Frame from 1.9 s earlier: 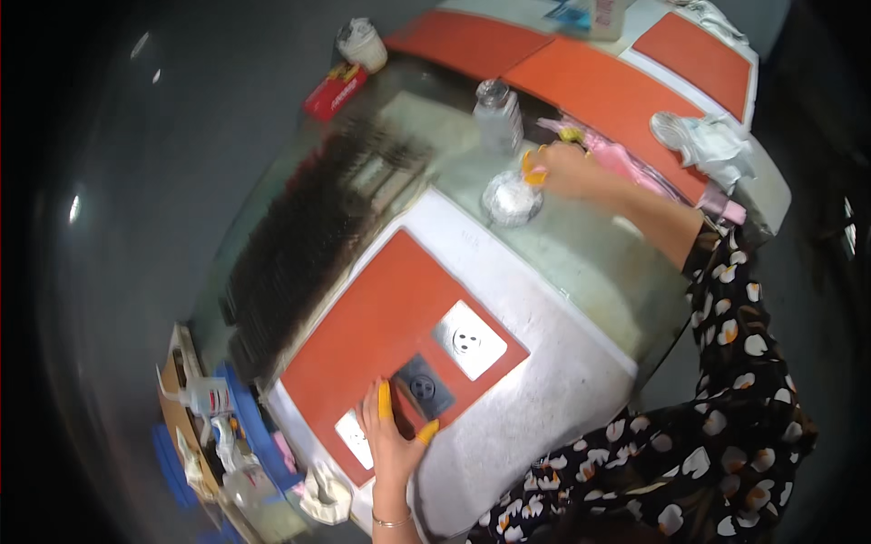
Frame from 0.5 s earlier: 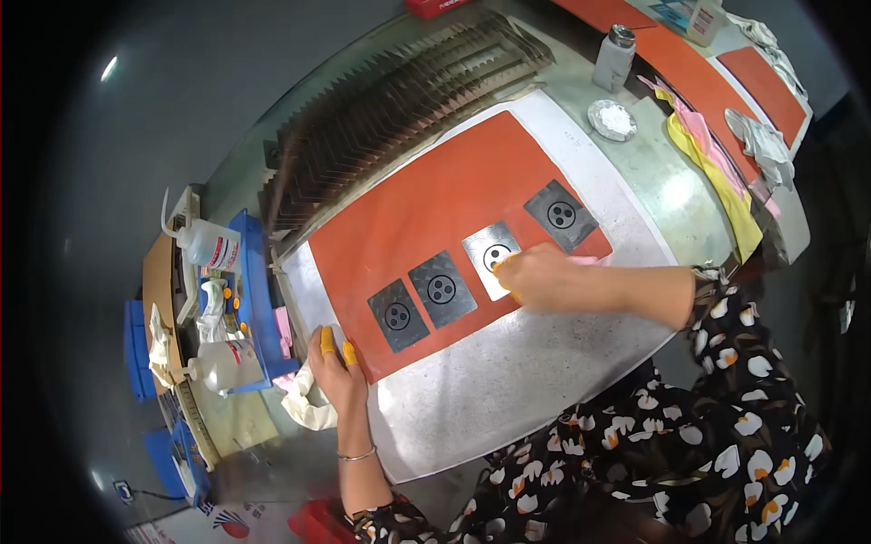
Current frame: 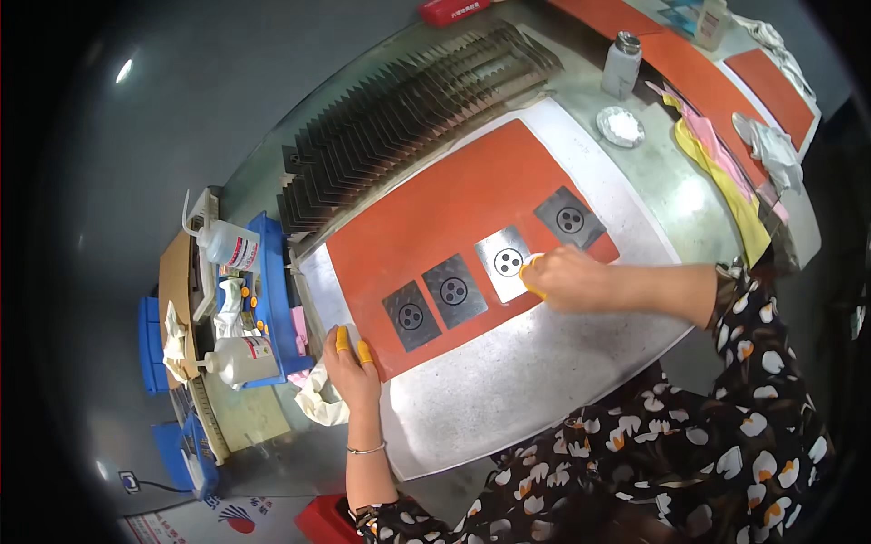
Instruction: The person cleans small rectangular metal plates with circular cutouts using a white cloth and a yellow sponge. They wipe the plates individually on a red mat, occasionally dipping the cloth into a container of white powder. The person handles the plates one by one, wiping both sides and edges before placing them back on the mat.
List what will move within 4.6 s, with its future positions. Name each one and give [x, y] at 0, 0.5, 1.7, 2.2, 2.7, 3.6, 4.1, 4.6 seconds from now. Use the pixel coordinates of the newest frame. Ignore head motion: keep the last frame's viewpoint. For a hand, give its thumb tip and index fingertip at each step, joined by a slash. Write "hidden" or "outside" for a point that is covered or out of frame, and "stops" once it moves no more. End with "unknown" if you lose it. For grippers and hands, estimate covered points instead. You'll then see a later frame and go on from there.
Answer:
metal plate with circular pattern: [411, 316] [411, 316] [411, 316] [411, 316] [411, 316] [411, 316] [392, 330] [394, 329]
small pink wiping cloth: [533, 264] [511, 265] hidden hidden [539, 257] [525, 254] [516, 224] [477, 237]
right hand: [544, 284]/[541, 282] [529, 277]/[521, 274] [510, 243]/[503, 241] [508, 250]/[507, 249] [545, 276]/[540, 273] [527, 264]/[528, 258] [513, 238]/[508, 233] [487, 245]/[485, 245]

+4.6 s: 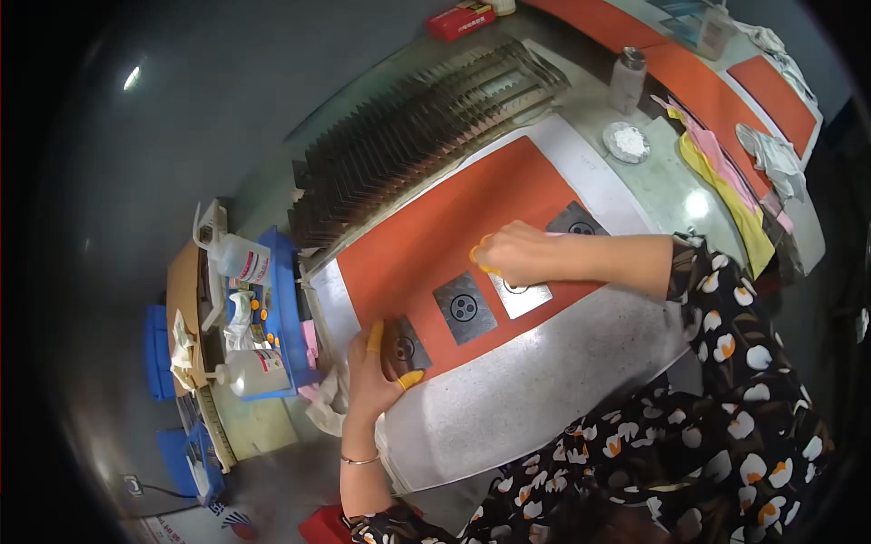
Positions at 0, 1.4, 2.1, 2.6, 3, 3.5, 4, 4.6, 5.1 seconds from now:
metal plate with circular pattern: [520, 288] [501, 264] [518, 270] [510, 278] stops
small pink wiping cloth: [485, 257] [650, 133] [641, 131] [500, 310] [490, 312] [469, 316] [494, 297] [482, 267] [454, 281]
left hand: [418, 378]/[380, 323] [570, 273]/[546, 210] [555, 313]/[529, 258] [373, 367]/[358, 347] [376, 376]/[368, 348] [378, 370]/[370, 349] stops
right hand: [494, 264]/[493, 264] [649, 141]/[644, 134] [641, 129]/[643, 122] [504, 317]/[506, 308] [503, 318]/[500, 316] [482, 323]/[480, 321] [503, 301]/[498, 298] [487, 278]/[481, 277] [469, 285]/[465, 284]

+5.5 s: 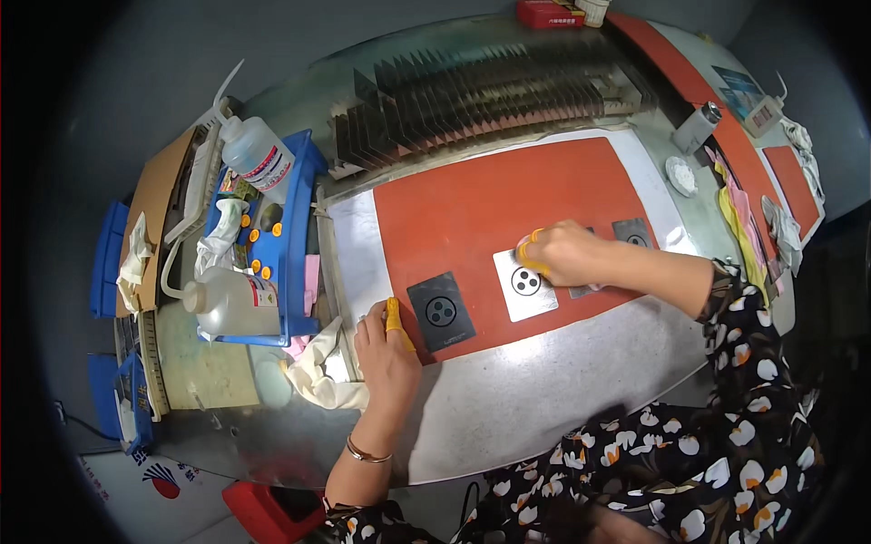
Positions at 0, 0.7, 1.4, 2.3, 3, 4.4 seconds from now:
small pink wiping cloth: [528, 250] [533, 288] [609, 331] [618, 360] [759, 231] [688, 171]
left hand: [395, 337]/[392, 309] [406, 325]/[395, 307] [599, 294]/[624, 321] [590, 328]/[623, 352] [697, 354]/[696, 337] [407, 356]/[378, 328]
right hand: [541, 263]/[536, 261] [526, 288]/[521, 284] [623, 333]/[627, 312] [611, 364]/[603, 339] [768, 174]/[758, 167] [684, 176]/[686, 173]

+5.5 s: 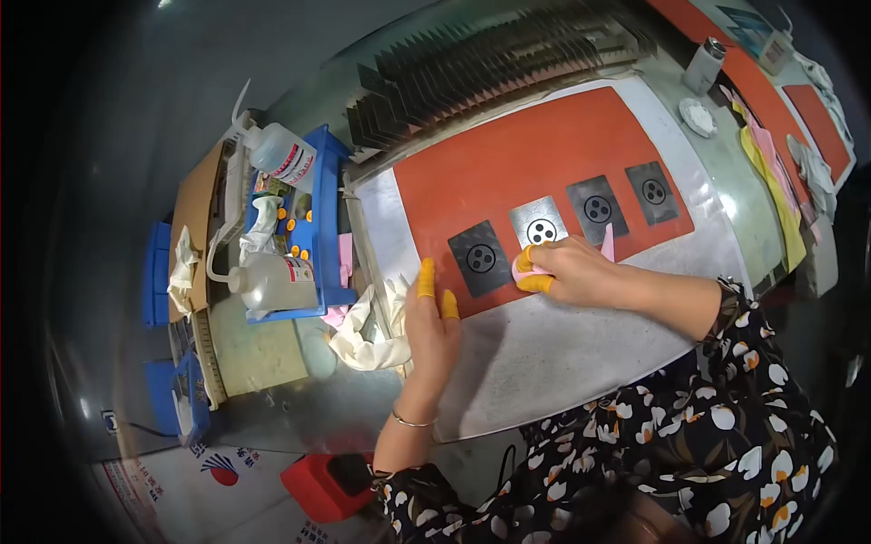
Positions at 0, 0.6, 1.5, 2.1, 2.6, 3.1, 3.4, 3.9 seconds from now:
small pink wiping cloth: [527, 271] [520, 264] [511, 269] [494, 264] [471, 248] [500, 221] [499, 222] [525, 194]
left hand: [448, 299]/[431, 264] [428, 299]/[422, 268] [430, 299]/[426, 276] [433, 299]/[429, 285] [432, 302]/[430, 294] [435, 305]/[432, 292] [435, 307]/[432, 297] [429, 303]/[426, 283]
right hand: [524, 286]/[531, 274] [529, 274]/[531, 270] [516, 283]/[514, 278] [511, 272]/[504, 265] [488, 253]/[480, 247] [500, 235]/[490, 228] [496, 232]/[493, 227] [517, 204]/[525, 193]

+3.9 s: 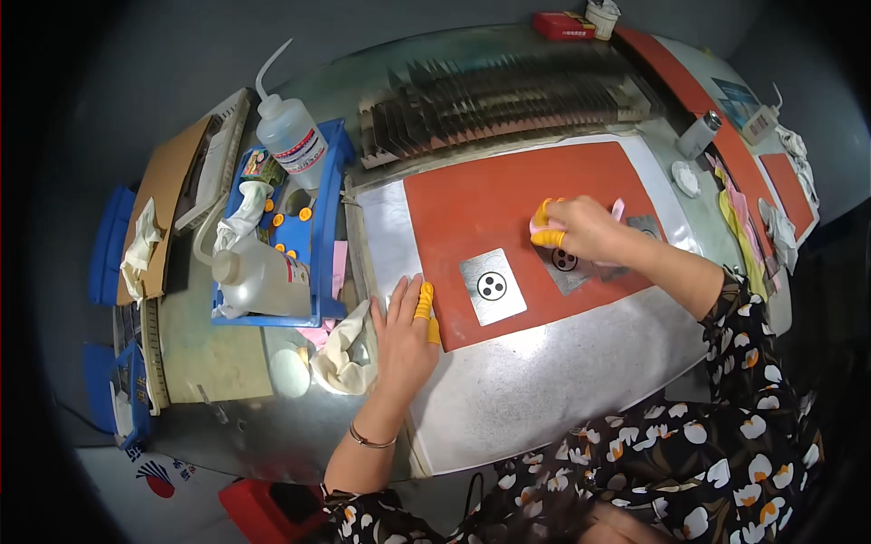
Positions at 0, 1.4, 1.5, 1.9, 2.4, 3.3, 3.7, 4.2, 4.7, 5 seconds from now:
small pink wiping cloth: [543, 227] [559, 274] [553, 272] [515, 306] [556, 280] [516, 277] [488, 277] [475, 252] [617, 218] [672, 251]
left hand: [426, 325]/[425, 304] [428, 325]/[427, 300] [428, 325]/[427, 299] [430, 325]/[429, 302] [426, 328]/[426, 298] [425, 325]/[427, 294] [428, 326]/[428, 297] [427, 328]/[429, 297] [442, 317]/[420, 275] [566, 303]/[539, 228]
right hand: [535, 235]/[541, 226] [501, 312]/[495, 308] [507, 315]/[500, 311] [524, 317]/[520, 314] [564, 294]/[561, 287] [514, 289]/[512, 280] [493, 284]/[491, 280] [491, 261]/[485, 257] [604, 218]/[601, 219] [666, 249]/[665, 254]

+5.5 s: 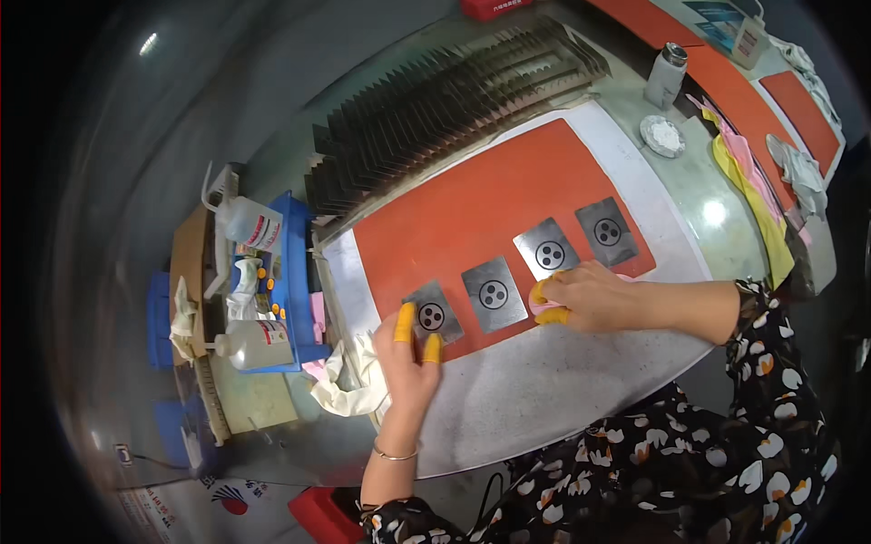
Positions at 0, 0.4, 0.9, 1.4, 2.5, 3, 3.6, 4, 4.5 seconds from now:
small pink wiping cloth: [543, 305] [488, 317] [520, 276] [495, 267] [574, 305] [523, 264] [599, 242] [561, 271] [611, 250]
left hand: [431, 339]/[409, 308] [390, 356]/[383, 333] [392, 358]/[384, 335] [394, 356]/[387, 335] [392, 360]/[384, 335] [390, 365]/[383, 338] [384, 362]/[378, 346] [382, 369]/[377, 343] [533, 306]/[480, 238]
right hand: [547, 314]/[549, 300] [506, 324]/[500, 319] [524, 287]/[523, 285] [492, 276]/[490, 270] [521, 335]/[521, 332] [516, 273]/[522, 265] [602, 251]/[606, 248] [573, 286]/[574, 282] [609, 270]/[610, 264]

